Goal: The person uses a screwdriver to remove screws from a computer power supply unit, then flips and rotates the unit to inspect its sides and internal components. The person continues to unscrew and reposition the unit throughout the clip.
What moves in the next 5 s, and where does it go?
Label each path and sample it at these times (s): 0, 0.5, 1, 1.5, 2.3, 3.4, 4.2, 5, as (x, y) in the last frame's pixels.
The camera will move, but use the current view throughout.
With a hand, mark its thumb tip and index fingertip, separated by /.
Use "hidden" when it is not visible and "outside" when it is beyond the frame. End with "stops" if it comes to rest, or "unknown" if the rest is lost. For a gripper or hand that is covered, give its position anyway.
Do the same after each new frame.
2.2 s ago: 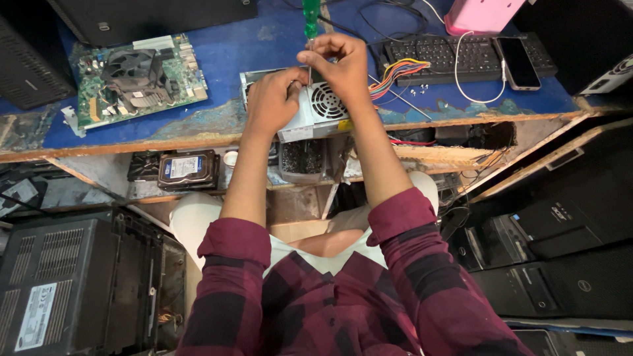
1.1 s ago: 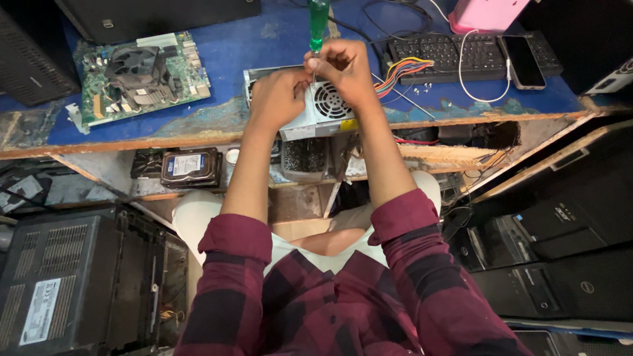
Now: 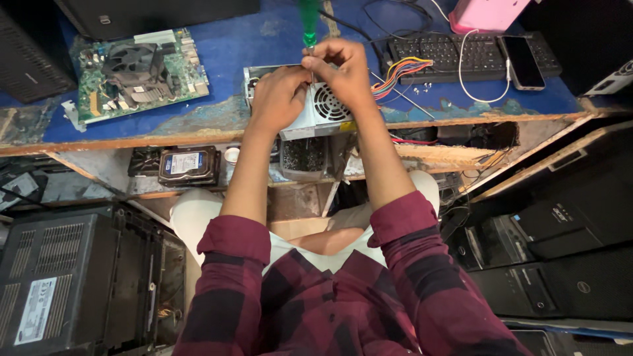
green-handled screwdriver: (310, 36) (317, 35) (323, 30) (321, 28) (312, 20) (306, 28) (304, 33) (310, 38)
left hand: (302, 87)/(309, 77) (307, 81)/(309, 69) (317, 78)/(320, 72) (325, 103)/(315, 88) (319, 94)/(315, 86) (307, 96)/(314, 58) stops
right hand: (305, 61)/(310, 58) (303, 66)/(322, 63) (312, 42)/outside (319, 34)/outside (320, 28)/outside (293, 25)/outside (291, 38)/outside (304, 35)/outside

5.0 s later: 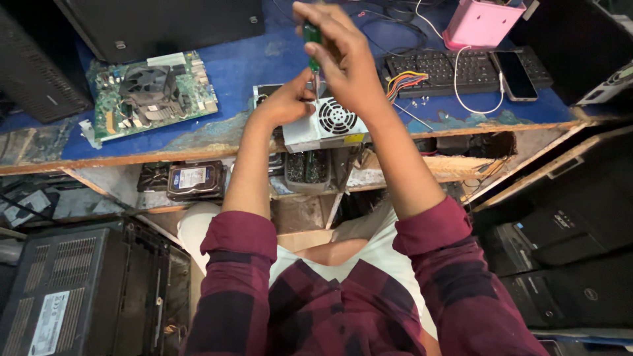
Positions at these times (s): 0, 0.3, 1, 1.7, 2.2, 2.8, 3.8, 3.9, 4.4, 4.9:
green-handled screwdriver: (314, 53) (314, 53) (314, 53) (316, 58) (319, 56) (326, 54) (422, 111) (402, 109) (423, 108) (423, 108)
silver power supply unit with fan cover and yellow label: (321, 123) (321, 123) (322, 122) (323, 122) (320, 120) (321, 121) (322, 119) (323, 119) (325, 121) (330, 109)
left hand: (309, 111)/(319, 74) (310, 110)/(320, 76) (312, 109)/(323, 76) (312, 109)/(321, 73) (312, 108)/(317, 87) (312, 110)/(315, 91) (311, 108)/(310, 95) (311, 108)/(310, 96) (301, 85)/(296, 71) (306, 156)/(269, 101)
right hand: (308, 51)/(300, 12) (303, 58)/(298, 15) (310, 51)/(300, 8) (310, 50)/(298, 13) (319, 52)/(304, 14) (320, 46)/(316, 13) (429, 116)/(437, 110) (410, 118)/(414, 113) (358, 136)/(369, 110) (378, 101)/(370, 99)

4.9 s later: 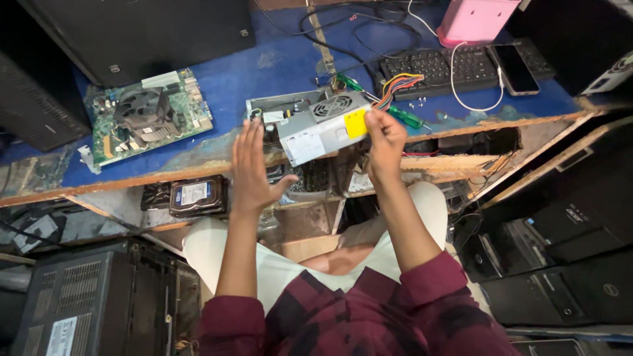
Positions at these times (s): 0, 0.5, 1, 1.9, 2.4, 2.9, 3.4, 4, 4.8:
silver power supply unit with fan cover and yellow label: (323, 127) (329, 103) (300, 85) (290, 85) (294, 81) (299, 94) (295, 86) stops
left hand: (299, 176)/(260, 123) (305, 135)/(282, 97) (252, 75)/(264, 63) (246, 84)/(244, 70) (257, 91)/(249, 68) (252, 88)/(255, 79) (251, 87)/(253, 82) (252, 87)/(254, 83) (255, 88)/(258, 85)
right hand: (370, 116)/(363, 114) (391, 74)/(367, 69) (323, 91)/(340, 68) (322, 77)/(331, 56) (325, 80)/(331, 64) (332, 77)/(329, 66) (327, 81)/(325, 67) stops

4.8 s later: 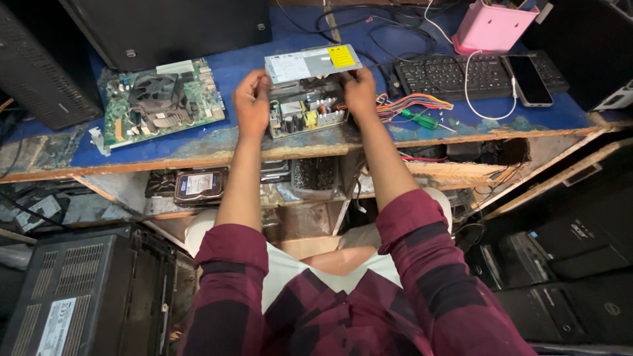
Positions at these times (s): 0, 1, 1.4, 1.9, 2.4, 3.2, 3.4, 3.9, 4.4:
left hand: (268, 78)/(271, 75) (264, 79)/(267, 77) (265, 79)/(269, 80) (262, 78)/(267, 78) (261, 78)/(268, 77) (262, 80)/(268, 80) (261, 81)/(267, 79) (260, 82)/(266, 80) (267, 92)/(273, 85)

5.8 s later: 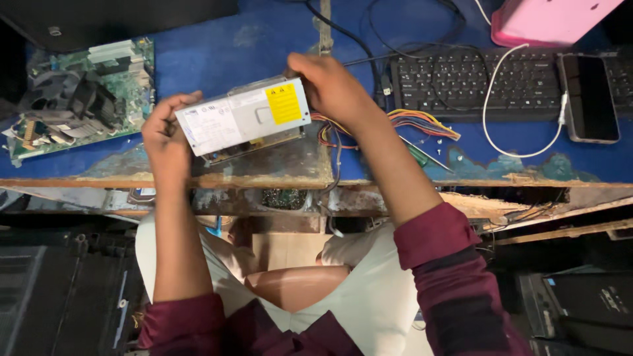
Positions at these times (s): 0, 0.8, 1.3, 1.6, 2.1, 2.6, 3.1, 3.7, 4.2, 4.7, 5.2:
silver power supply unit with fan cover and yellow label: (245, 119) (255, 114) (252, 94) (248, 82) (243, 81) (238, 86) (235, 96) (238, 101) (243, 86) stops
left hand: (190, 120)/(192, 99) (232, 143)/(194, 94) (196, 84)/(200, 87) (173, 65)/(201, 79) (147, 61)/(173, 53) (148, 54)/(182, 46) (155, 57)/(193, 85) (161, 56)/(202, 91) (134, 75)/(191, 70) (242, 117)/(199, 70) (244, 115)/(208, 78)
right hand: (297, 86)/(294, 72) (306, 79)/(295, 76) (303, 84)/(297, 72) (317, 78)/(294, 65) (303, 74)/(290, 60) (303, 80)/(284, 66) (301, 83)/(291, 77) (307, 88)/(297, 82) (315, 88)/(297, 62) (305, 82)/(300, 71) (308, 86)/(299, 72)

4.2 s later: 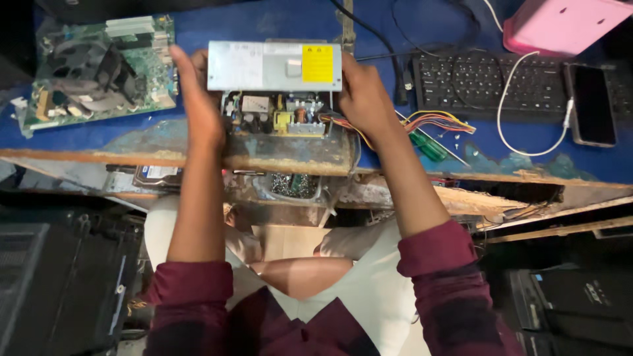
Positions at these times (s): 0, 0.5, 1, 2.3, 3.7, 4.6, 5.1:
silver power supply unit with fan cover and yellow label: (275, 77) (276, 71) (277, 74) (285, 73) (288, 72) (288, 71) (288, 91)
left hand: (173, 60)/(222, 59) (272, 107)/(234, 60) (272, 105)/(241, 68) (235, 77)/(236, 55) (237, 73)/(237, 60) (212, 70)/(224, 76) (217, 74)/(208, 71)
right hand: (343, 83)/(329, 57) (334, 76)/(331, 65) (337, 80)/(331, 66) (336, 82)/(329, 68) (341, 74)/(337, 55) (336, 70)/(327, 64) (337, 84)/(325, 76)

